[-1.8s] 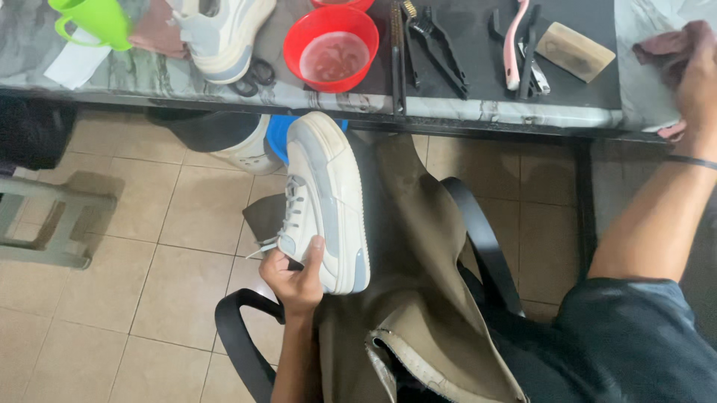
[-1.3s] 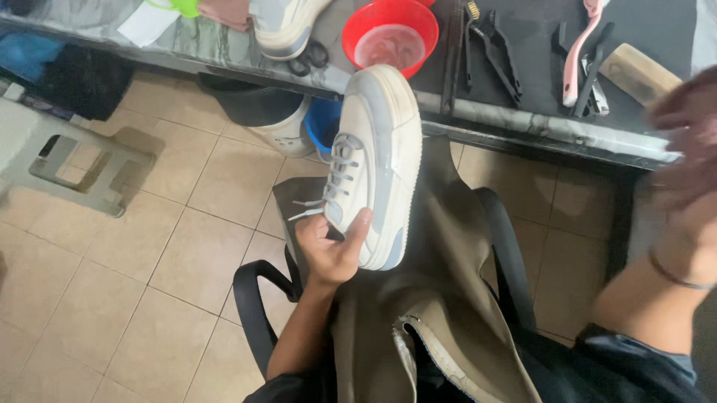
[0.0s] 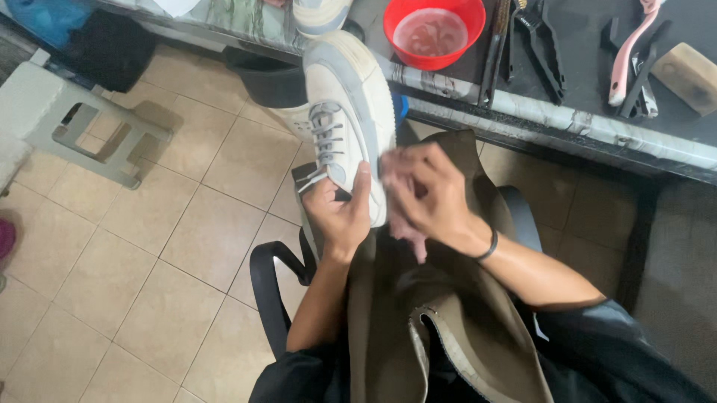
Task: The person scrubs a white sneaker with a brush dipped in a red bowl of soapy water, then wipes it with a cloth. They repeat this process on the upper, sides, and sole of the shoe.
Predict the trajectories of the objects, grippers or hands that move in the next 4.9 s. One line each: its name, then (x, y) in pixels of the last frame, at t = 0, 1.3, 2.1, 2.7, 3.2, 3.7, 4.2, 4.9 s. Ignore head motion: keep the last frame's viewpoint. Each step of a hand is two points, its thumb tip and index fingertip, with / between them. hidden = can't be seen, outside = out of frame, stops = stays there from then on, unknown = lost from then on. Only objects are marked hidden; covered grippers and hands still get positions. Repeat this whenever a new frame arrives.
white and gray sneaker: (350, 125) (351, 126) (338, 129) (367, 138) (367, 148) (359, 150) (352, 149) (349, 146)
pink cloth: (406, 201) (373, 162) (419, 225) outside outside hidden hidden hidden
small black brush: (538, 56) (538, 56) (538, 56) (538, 56) (540, 43) (463, 36) (425, 190) (407, 194)
left hand: (364, 170)/(363, 197) (309, 167)/(327, 132) (292, 164)/(310, 141) (314, 173)/(339, 146) (319, 176)/(328, 161) (334, 200)/(325, 181) (313, 193)/(300, 170) (302, 186)/(292, 162)
right hand: (388, 186)/(390, 175) (372, 216)/(357, 186) (443, 225)/(412, 206) outside (537, 53)/(548, 47) (475, 34)/(478, 37) (427, 196)/(425, 192) (406, 195)/(403, 198)

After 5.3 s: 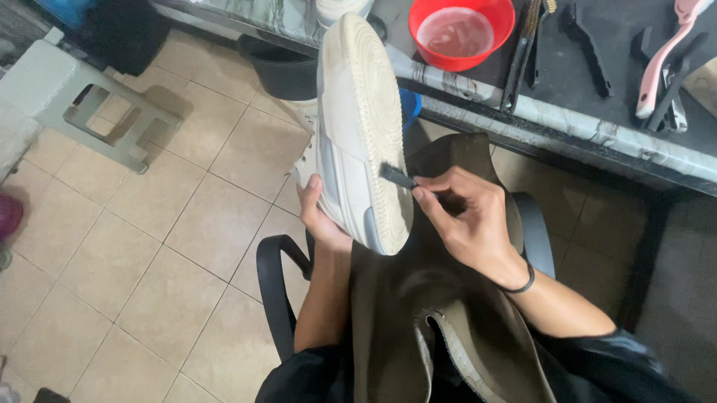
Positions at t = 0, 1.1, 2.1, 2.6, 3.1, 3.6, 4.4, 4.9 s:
white and gray sneaker: (362, 134) (362, 131) (382, 141) (393, 156) (402, 172) (406, 169) (406, 168) (408, 163)
small black brush: (426, 188) (450, 171) (444, 107) (473, 80) (414, 118) (420, 87) (447, 115) (451, 62)
left hand: (316, 175)/(311, 149) (318, 171)/(323, 143) (330, 173)/(374, 147) (343, 171)/(388, 154) (351, 178)/(389, 166) (356, 182)/(397, 167) (358, 177)/(402, 162) (355, 179)/(400, 162)
right hand: (421, 192)/(418, 193) (446, 179)/(441, 177) (429, 138)/(430, 130) (430, 74)/(473, 77) (376, 119)/(430, 114) (386, 107)/(431, 101) (407, 127)/(452, 125) (413, 84)/(454, 92)

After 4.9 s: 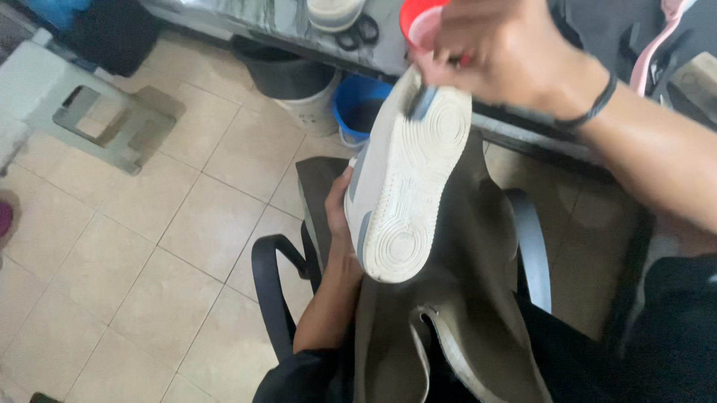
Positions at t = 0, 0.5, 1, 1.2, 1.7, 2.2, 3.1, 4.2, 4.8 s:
white and gray sneaker: (403, 166) (386, 163) (377, 157) (377, 156) (382, 153) (388, 168) (356, 142) (353, 141) (360, 147)
small black brush: (444, 67) (478, 48) (505, 32) (474, 129) (451, 164) (421, 195) (431, 203) (438, 175) (431, 183)
left hand: (351, 182)/(395, 165) (338, 182)/(361, 165) (329, 188)/(349, 173) (329, 185)/(344, 170) (371, 206)/(335, 188) (342, 175)/(386, 159) (311, 172)/(333, 153) (365, 204)/(310, 180) (310, 170)/(357, 148)

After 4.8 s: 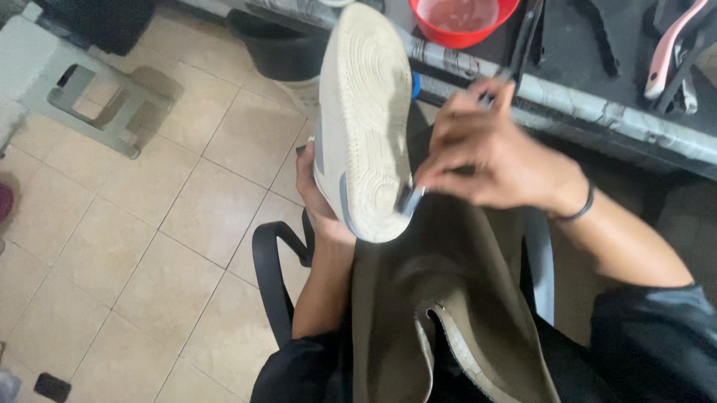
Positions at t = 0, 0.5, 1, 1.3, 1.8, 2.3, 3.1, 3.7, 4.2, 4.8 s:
white and gray sneaker: (364, 123) (366, 121) (369, 121) (376, 122) (388, 132) (388, 136) (389, 131) (381, 130) (378, 129) (375, 130)
small black brush: (439, 162) (459, 115) (461, 121) (462, 124) (435, 146) (441, 129) (435, 169) (434, 174) (434, 167) (542, 53)
left hand: (311, 148)/(361, 124) (315, 147)/(363, 124) (334, 161)/(344, 136) (368, 183)/(336, 150) (343, 140)/(379, 130) (344, 143)/(386, 131) (340, 145)/(389, 126) (330, 147)/(381, 131) (328, 145)/(372, 128) (326, 148)/(378, 128)
right hand: (424, 192)/(427, 183) (442, 135)/(446, 133) unknown

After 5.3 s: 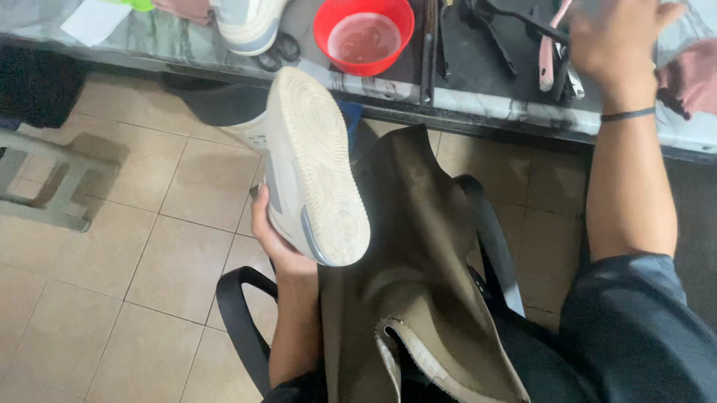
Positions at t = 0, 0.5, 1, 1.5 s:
white and gray sneaker: (314, 168) (316, 159) (297, 138) (279, 150)
pink cloth: (691, 78) (567, 127) (336, 216) (382, 236)
left hand: (285, 203)/(287, 189) (269, 169)/(286, 158) (254, 163)/(266, 152) (236, 183)/(250, 156)

